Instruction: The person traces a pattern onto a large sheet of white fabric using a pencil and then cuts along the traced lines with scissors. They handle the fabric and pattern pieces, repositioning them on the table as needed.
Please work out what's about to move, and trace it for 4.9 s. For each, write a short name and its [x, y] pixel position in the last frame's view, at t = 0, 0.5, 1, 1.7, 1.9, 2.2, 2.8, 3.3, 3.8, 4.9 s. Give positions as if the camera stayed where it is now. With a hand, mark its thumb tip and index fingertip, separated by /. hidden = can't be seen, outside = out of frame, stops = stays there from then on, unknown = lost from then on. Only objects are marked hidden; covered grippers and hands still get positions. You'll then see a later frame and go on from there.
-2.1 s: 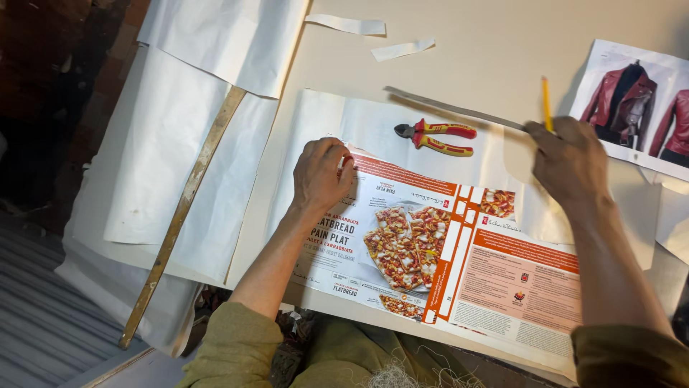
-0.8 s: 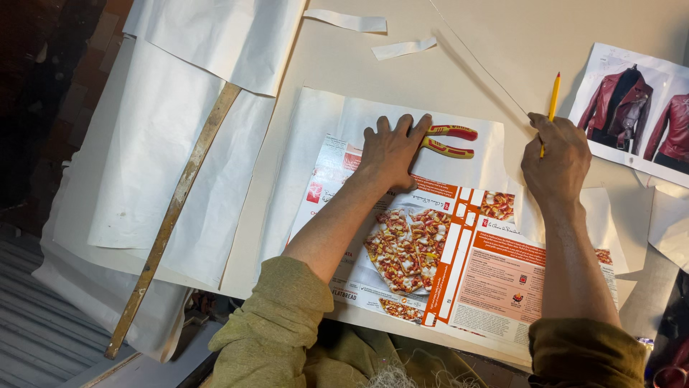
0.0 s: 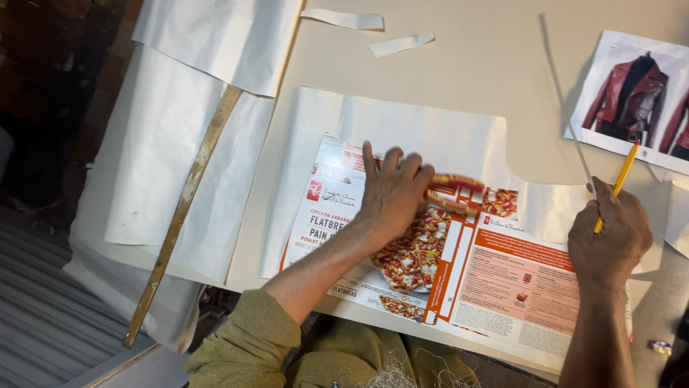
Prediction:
flatbread box cardboard pattern: [452, 250] [452, 250] [452, 250] [453, 257] [450, 251] [446, 247] [395, 235] [431, 245] [420, 238] [448, 228]
red and yellow cutting pliers: [446, 191] [431, 213] [419, 209] stops
steel ruler: [565, 102] [435, 121] [431, 119] [664, 178] stops
yellow pencil: [619, 183] [513, 143] [507, 124] [582, 227] [567, 208] [574, 197] [501, 168] [566, 211] outside hidden
left hand: [421, 192]/[425, 174] [409, 223]/[414, 193] [339, 188]/[331, 174] [333, 219]/[309, 168] [334, 210]/[308, 170] [333, 205]/[306, 173] [325, 211]/[303, 188] [314, 195]/[297, 188] [309, 195]/[291, 192] [311, 172]/[297, 164]
right hand: [598, 207]/[594, 185] [509, 178]/[495, 160] [507, 167]/[492, 149] [525, 248]/[544, 232] [493, 244]/[532, 229] [490, 241]/[531, 225] [485, 213]/[487, 208] [497, 240]/[526, 228] [596, 336]/[652, 355] [586, 293]/[615, 280]

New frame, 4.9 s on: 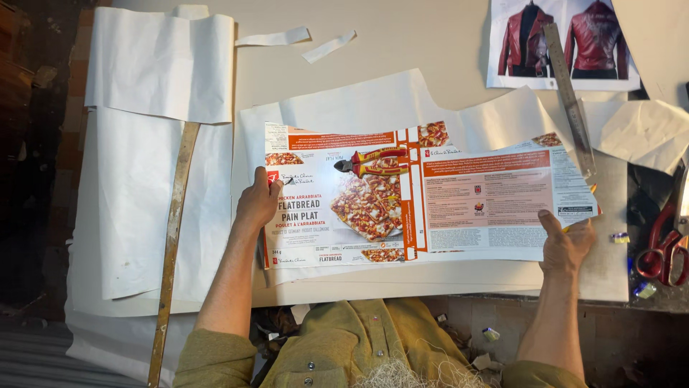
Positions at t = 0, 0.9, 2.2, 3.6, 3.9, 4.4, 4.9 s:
flatbread box cardboard pattern: [418, 198] [409, 183] [409, 160] [410, 151] [407, 151] [407, 151] [403, 146]
yellow pencil: hidden [577, 198] [583, 209] hidden [591, 202] stops
left hand: [282, 182]/[267, 179] [274, 170]/[268, 166] [280, 154]/[263, 138] [281, 149]/[265, 130] [282, 150]/[265, 130] [279, 148]/[255, 136] [302, 159]/[283, 139]
right hand: [541, 213]/[560, 195] [531, 192]/[559, 179] [529, 179]/[551, 185] [525, 169]/[551, 170] [526, 170]/[548, 176] [524, 170]/[547, 173] [518, 165]/[539, 167]

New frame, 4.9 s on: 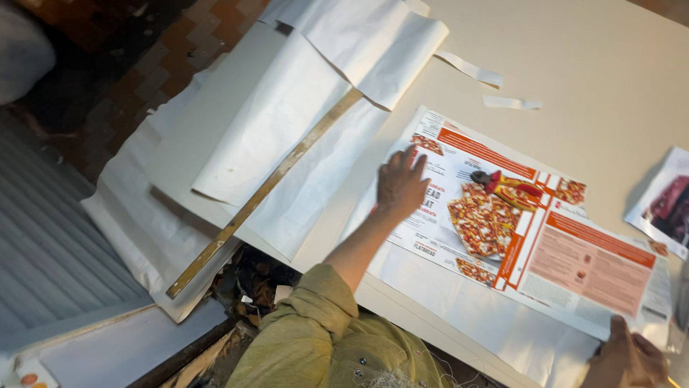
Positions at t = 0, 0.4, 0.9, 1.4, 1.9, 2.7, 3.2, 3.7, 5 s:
steel ruler: [681, 296] [681, 296] [681, 296] [681, 296] hidden hidden outside outside outside
yellow pencil: outside outside outside [578, 201] [472, 123] [630, 189] outside outside hidden
white fabric bodice piece: [474, 310] [474, 310] [474, 310] [474, 310] [474, 310] [474, 310] [474, 310] [474, 310] [488, 228]
left hand: [429, 184]/[424, 157] [420, 189]/[420, 161] [420, 189]/[420, 161] [438, 195]/[445, 161] [437, 197]/[443, 162] [440, 196]/[448, 163] [441, 198]/[450, 166] [428, 235]/[437, 207] [428, 193]/[460, 137]
right hand: [618, 309]/[636, 323] [624, 318]/[644, 337] [626, 322]/[646, 340] [626, 194]/[575, 191] [481, 115]/[470, 121] [631, 185]/[625, 189] [676, 317]/[682, 309] [687, 331]/outside outside

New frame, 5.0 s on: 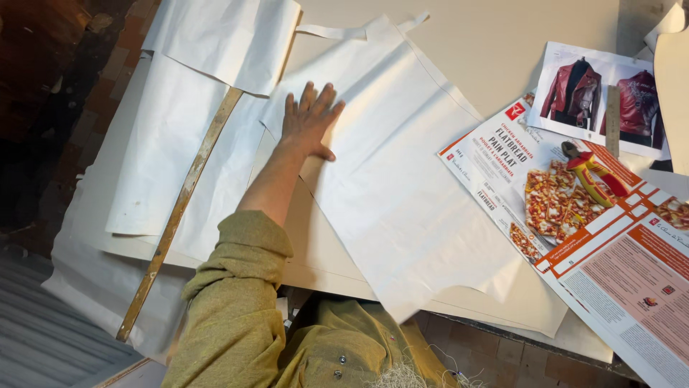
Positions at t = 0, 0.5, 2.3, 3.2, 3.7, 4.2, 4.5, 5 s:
flatbread box cardboard pattern: [592, 224] [592, 224] [592, 224] [592, 224] [592, 224] [560, 225] [642, 246] [650, 212]
yellow pencil: hidden [642, 387] [462, 199] [534, 243] outside [683, 377] [684, 349] [687, 289]
white fabric bodice piece: [396, 172] [349, 170] [360, 157] [360, 140] [358, 146] stops
left hand: [333, 160]/[342, 98] [345, 295]/[389, 269] unknown
right hand: [650, 286]/[670, 289] [595, 357]/[634, 361] [431, 208]/[442, 207] [523, 276]/[528, 243] [636, 374]/[670, 377] [603, 316]/[616, 309] outside [606, 282]/[603, 268]

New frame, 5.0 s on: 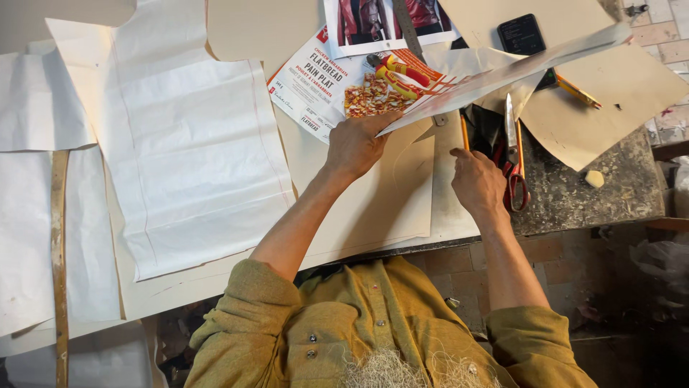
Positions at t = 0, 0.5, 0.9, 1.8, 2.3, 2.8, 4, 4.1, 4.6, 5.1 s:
flatbread box cardboard pattern: [431, 88] [422, 93] [415, 126] [413, 132] [413, 132] [411, 128] [181, 52] [177, 92] [195, 131] [203, 136]
red-handled scissors: [512, 160] [512, 154] [467, 183] [376, 242] [371, 207] [395, 211] [370, 183] [355, 175] [359, 187] [359, 187]
left hand: [391, 129]/[400, 112] [393, 138]/[402, 121] [388, 196]/[402, 148] [261, 215]/[244, 179] [341, 141]/[365, 120] [342, 125]/[369, 111] [138, 96]/[120, 77] [150, 141]/[143, 131] [167, 134]/[146, 114] [168, 111]/[159, 84]
right hand: [456, 164]/[453, 153] [499, 196]/[520, 190] [503, 199]/[523, 191] [381, 271]/[391, 278] [378, 239]/[400, 243] [403, 246]/[418, 235] [386, 209]/[391, 190] [363, 202]/[365, 185] [265, 206]/[265, 180] [272, 213]/[279, 182]

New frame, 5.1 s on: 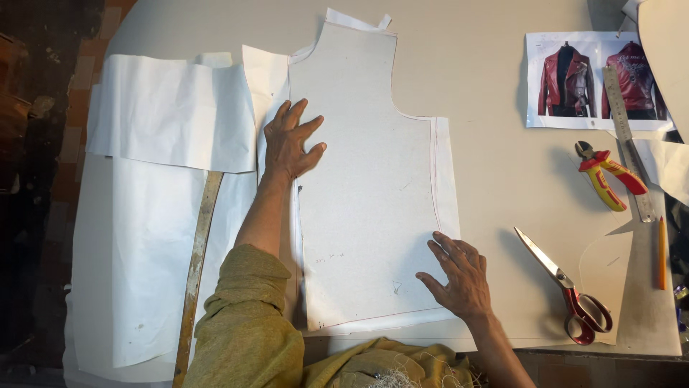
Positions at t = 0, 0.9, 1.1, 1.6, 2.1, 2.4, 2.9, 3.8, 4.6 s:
flatbread box cardboard pattern: [362, 183] [366, 200] [365, 205] [365, 203] [358, 186] [357, 186] [360, 185] [355, 193] [360, 180]
left hand: [326, 148]/[324, 119] [325, 150]/[322, 120] [326, 150]/[322, 116] [337, 164]/[324, 130] [325, 150]/[320, 119] [327, 144]/[320, 114] [331, 139]/[318, 112] stops
right hand: [419, 278]/[432, 246] [449, 306]/[452, 294] [444, 309]/[448, 298] [443, 323]/[448, 313] [440, 315]/[445, 305] [440, 310]/[451, 296] stops

